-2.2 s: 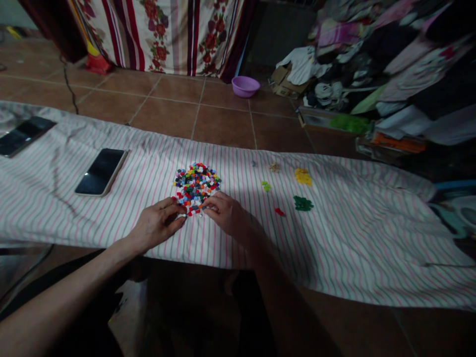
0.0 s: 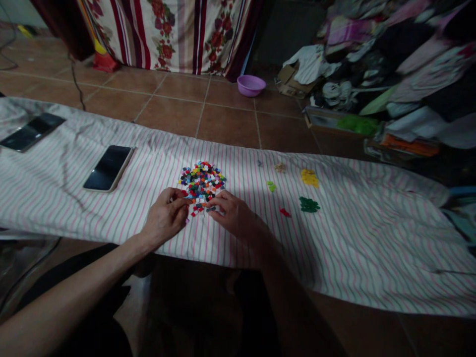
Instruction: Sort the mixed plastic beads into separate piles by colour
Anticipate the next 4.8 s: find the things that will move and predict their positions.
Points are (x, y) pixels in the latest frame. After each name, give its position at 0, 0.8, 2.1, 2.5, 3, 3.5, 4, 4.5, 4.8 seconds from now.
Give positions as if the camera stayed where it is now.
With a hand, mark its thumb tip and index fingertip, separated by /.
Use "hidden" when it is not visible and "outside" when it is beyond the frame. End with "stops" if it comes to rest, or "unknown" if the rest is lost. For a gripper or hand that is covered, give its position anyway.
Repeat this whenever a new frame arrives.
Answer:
left hand: (184, 206)/(192, 203) (189, 212)/(197, 205) (170, 199)/(175, 198) (187, 225)/(186, 218) (192, 221)/(196, 217) (195, 218)/(197, 215) (194, 216)/(196, 214) (190, 213)/(194, 212) (188, 215)/(194, 214)
right hand: (212, 211)/(206, 208) (208, 206)/(203, 202) (216, 207)/(212, 205) (209, 220)/(205, 219) (206, 219)/(202, 218) (210, 219)/(205, 219) (205, 217)/(200, 217) (202, 217)/(195, 215) (204, 215)/(199, 213)

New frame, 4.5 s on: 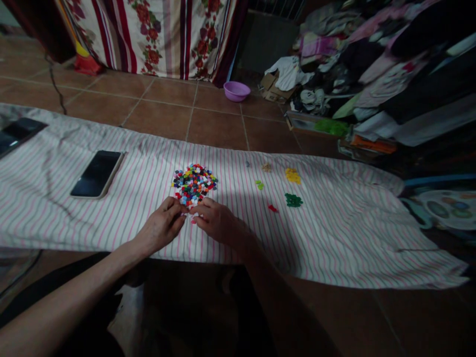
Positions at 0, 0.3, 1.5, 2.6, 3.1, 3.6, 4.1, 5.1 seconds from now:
small white bead: hidden (192, 211) (236, 192) (278, 185) stops
left hand: (184, 214)/(188, 213) (182, 216)/(188, 215) (179, 212)/(184, 211) (179, 212)/(183, 211) (178, 210)/(183, 210) (176, 209)/(181, 210) (175, 206)/(180, 207) (173, 206)/(178, 207)
right hand: (197, 217)/(190, 216) (198, 215)/(193, 214) (238, 194)/(234, 192) (281, 188)/(277, 184) (293, 192)/(290, 191) (288, 199)/(286, 199) (289, 197)/(286, 200) (194, 216)/(188, 215)

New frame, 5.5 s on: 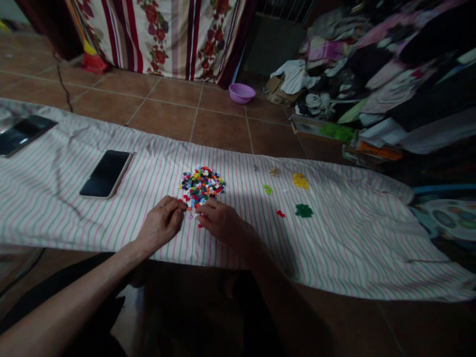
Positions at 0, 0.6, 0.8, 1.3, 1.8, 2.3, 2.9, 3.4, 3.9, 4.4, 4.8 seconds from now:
small white bead: (197, 215) (216, 202) (228, 197) (274, 186) (290, 192) (286, 192) hidden hidden hidden hidden hidden
small white bead: hidden hidden hidden hidden hidden hidden hidden hidden (217, 186) (221, 182) (229, 183)
right hand: (199, 216)/(196, 215) (219, 206)/(215, 204) (230, 202)/(226, 199) (276, 190)/(273, 186) (296, 195)/(291, 191) (291, 196)/(287, 189) (275, 186)/(270, 183) (223, 184)/(221, 185) (217, 188)/(215, 188) (224, 184)/(219, 183) (233, 183)/(225, 180)

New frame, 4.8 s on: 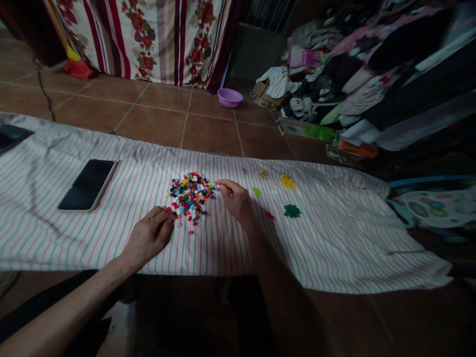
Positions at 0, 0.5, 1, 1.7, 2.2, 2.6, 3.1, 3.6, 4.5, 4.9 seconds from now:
small white bead: (217, 187) (246, 181) (277, 188) (275, 189) hidden hidden hidden hidden hidden hidden
right hand: (222, 187)/(214, 185) (248, 183)/(243, 180) (282, 191)/(277, 186) (279, 191)/(274, 187) (277, 194)/(272, 188) (276, 196)/(271, 188) (275, 196)/(270, 188) (274, 195)/(271, 188) (273, 195)/(272, 189) (272, 189)/(271, 184)

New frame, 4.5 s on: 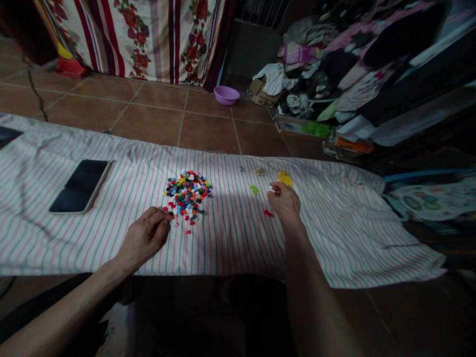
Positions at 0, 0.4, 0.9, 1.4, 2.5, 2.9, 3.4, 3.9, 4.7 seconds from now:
small white bead: hidden hidden hidden hidden (223, 180) (260, 178) (280, 187) (277, 189) hidden
right hand: (271, 193)/(269, 186) (270, 187)/(268, 181) (218, 181)/(212, 178) (201, 188)/(195, 189) (225, 182)/(221, 180) (261, 180)/(260, 177) (284, 190)/(281, 186) (281, 192)/(276, 187) (280, 192)/(276, 188)

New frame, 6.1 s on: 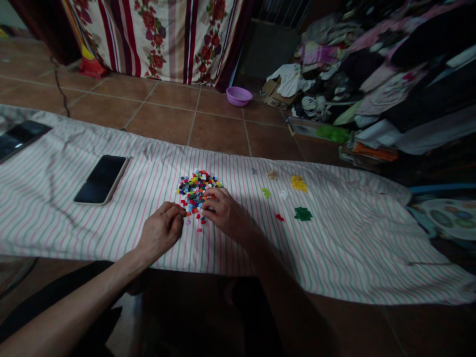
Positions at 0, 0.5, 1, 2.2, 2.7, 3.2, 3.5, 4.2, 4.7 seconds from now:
small white bead: hidden hidden (213, 199) (297, 190) (291, 192) (287, 191) hidden hidden hidden
right hand: (201, 212)/(202, 211) (206, 206)/(204, 207) (215, 200)/(211, 201) (298, 193)/(296, 189) (295, 193)/(293, 190) (290, 195)/(287, 189) (285, 194)/(281, 189) stops

